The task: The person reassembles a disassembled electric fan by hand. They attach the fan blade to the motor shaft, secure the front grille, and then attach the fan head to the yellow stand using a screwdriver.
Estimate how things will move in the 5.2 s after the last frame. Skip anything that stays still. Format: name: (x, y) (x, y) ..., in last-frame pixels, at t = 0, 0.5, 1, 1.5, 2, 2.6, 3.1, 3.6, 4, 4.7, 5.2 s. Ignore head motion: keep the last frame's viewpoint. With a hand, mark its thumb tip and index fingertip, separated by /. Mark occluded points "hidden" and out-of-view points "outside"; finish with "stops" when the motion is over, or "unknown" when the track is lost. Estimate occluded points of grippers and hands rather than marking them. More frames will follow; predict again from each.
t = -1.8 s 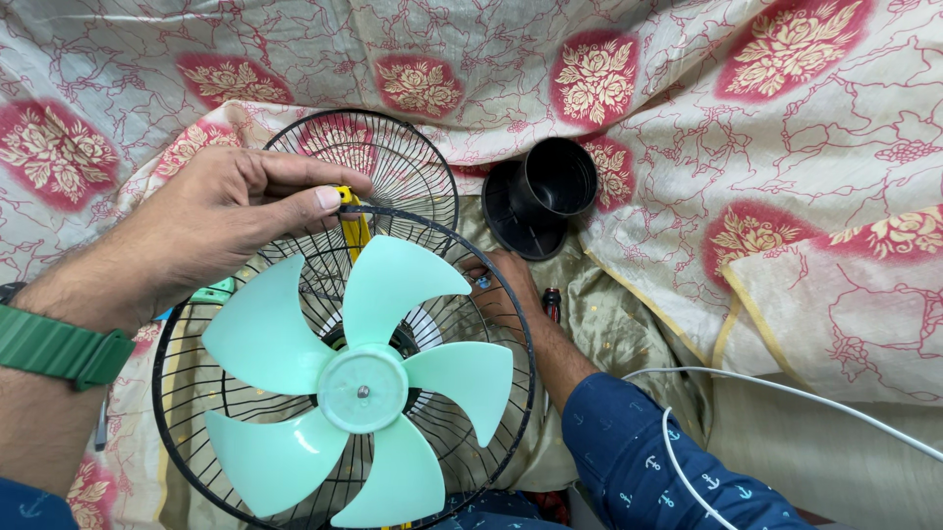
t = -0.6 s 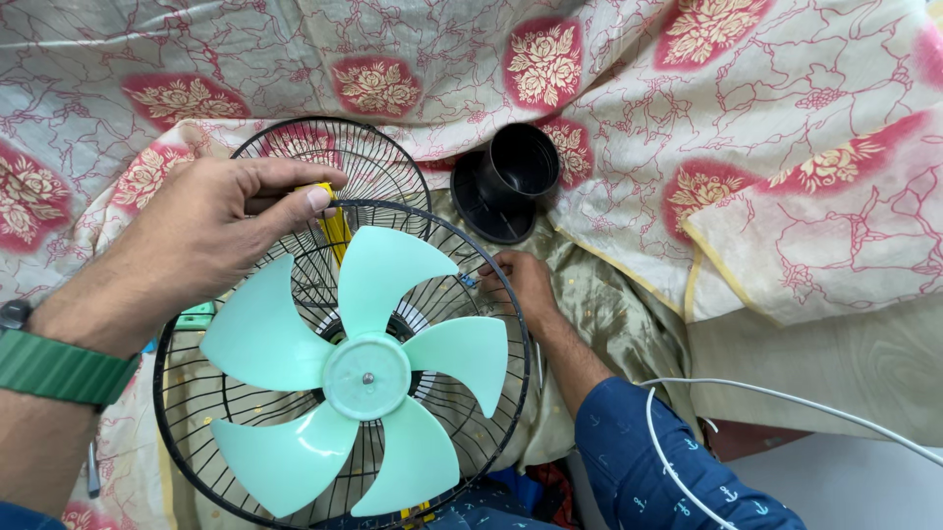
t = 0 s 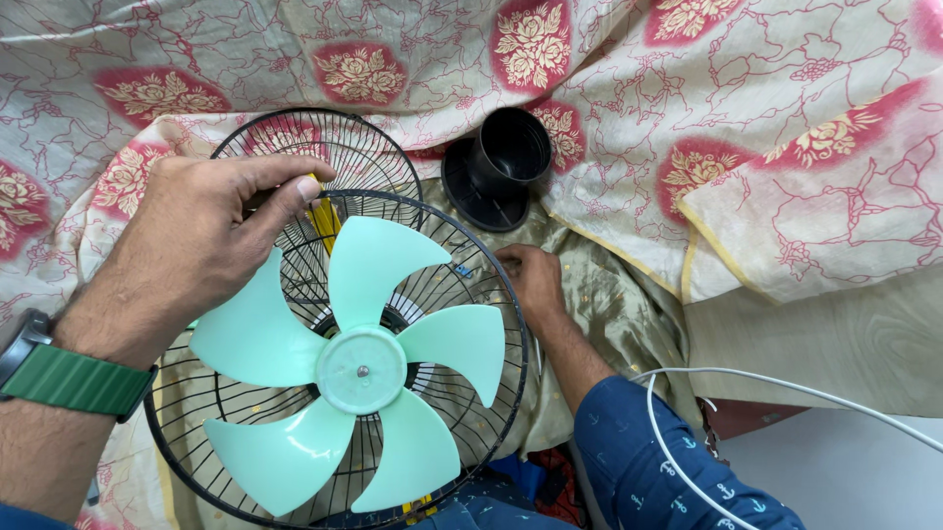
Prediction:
fan head with mint-green blades, black grille and yellow bracket: (361, 368) (359, 370) (367, 364) (381, 384) (372, 381) (372, 383) (374, 380) (376, 369) (366, 367) (380, 377) (379, 382)
left hand: (308, 195)/(317, 173) (305, 196)/(315, 179) (317, 193)/(323, 173) (330, 202)/(361, 189) (321, 203)/(355, 188) (307, 208)/(352, 186) (308, 200)/(348, 193) (318, 195)/(356, 186) (303, 191)/(344, 182) (317, 201)/(357, 181) (325, 207)/(365, 195)
right hand: (494, 269)/(496, 260) (477, 305)/(482, 286) (503, 190)/(505, 180) (360, 178)/(359, 156) (341, 213)/(341, 183) (336, 217)/(340, 185) (326, 219)/(326, 181) (341, 192)/(331, 160) (331, 193)/(329, 164) (313, 212)/(319, 183) (326, 218)/(334, 194)

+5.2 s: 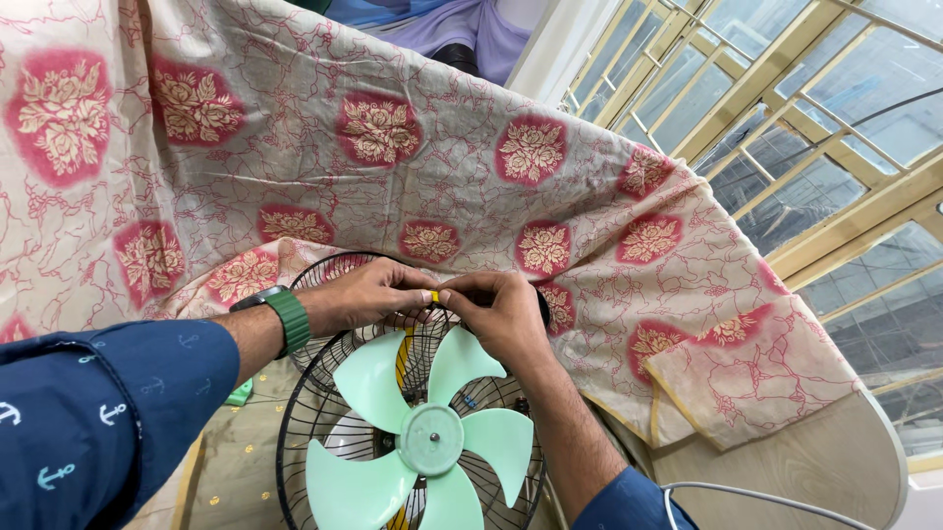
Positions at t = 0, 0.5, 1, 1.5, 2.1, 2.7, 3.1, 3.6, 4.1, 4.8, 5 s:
right hand: (444, 298)/(445, 287) (440, 299)/(456, 307) (437, 299)/(455, 299) (439, 288)/(455, 300) (444, 289)/(453, 304) (447, 295)/(456, 303) (441, 300)/(455, 308) stops

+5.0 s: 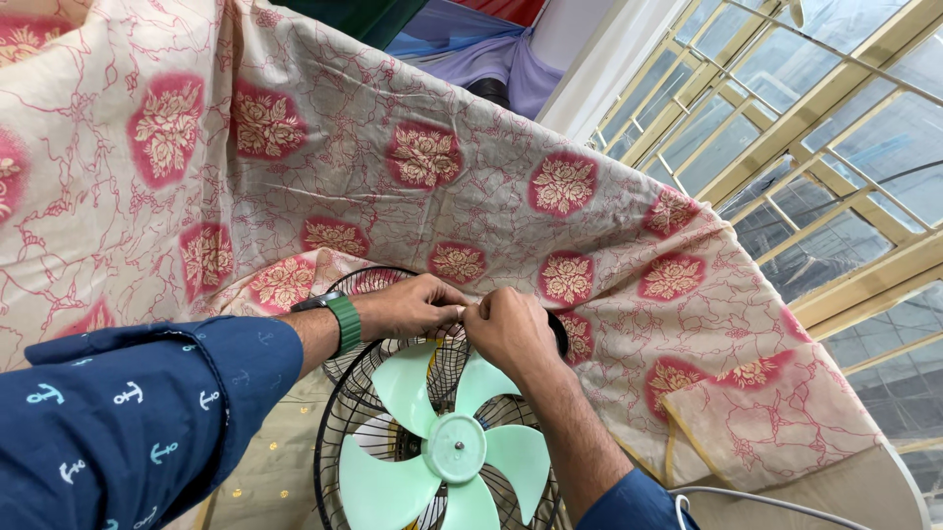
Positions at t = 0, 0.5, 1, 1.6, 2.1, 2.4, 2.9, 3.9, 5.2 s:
red and black screwdriver: hidden hidden hidden hidden hidden hidden hidden (551, 402) (567, 286)
left hand: (464, 313)/(479, 315) (467, 311)/(483, 313) (465, 314)/(477, 316) (462, 310)/(474, 313) (461, 310)/(473, 314) (470, 301)/(477, 312) (478, 301)/(476, 311) (477, 314)/(475, 318) (469, 312)/(482, 304)
right hand: (471, 312)/(485, 327) (469, 307)/(482, 322) (467, 311)/(485, 323) (466, 312)/(484, 320) (466, 304)/(481, 324) (488, 293)/(495, 324) (566, 386)/(563, 406) (539, 414)/(556, 399) (552, 294)/(613, 256)

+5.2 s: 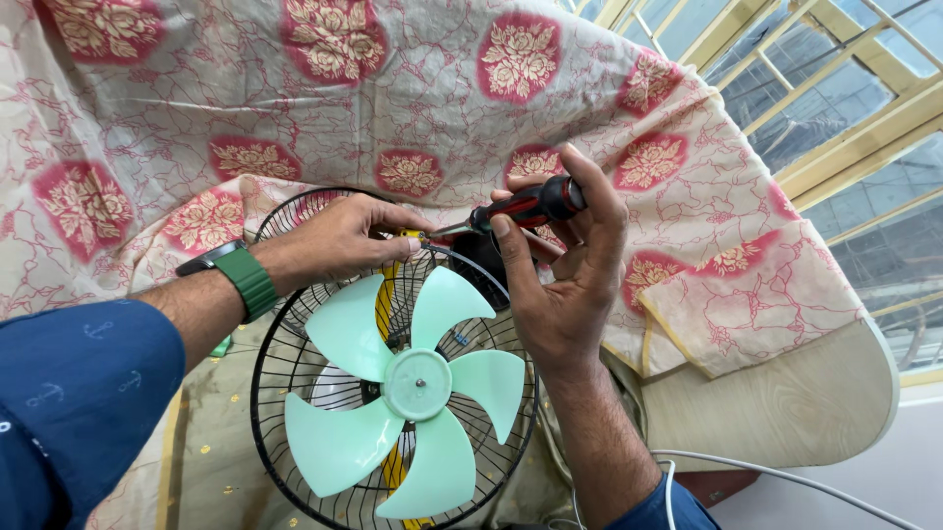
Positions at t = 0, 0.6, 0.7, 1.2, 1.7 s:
red and black screwdriver: (516, 211) (506, 200) (504, 200) (505, 207) (475, 211)
right hand: (499, 222)/(570, 163) (489, 215)/(557, 149) (487, 217)/(553, 143) (474, 217)/(554, 149) (494, 220)/(514, 145)

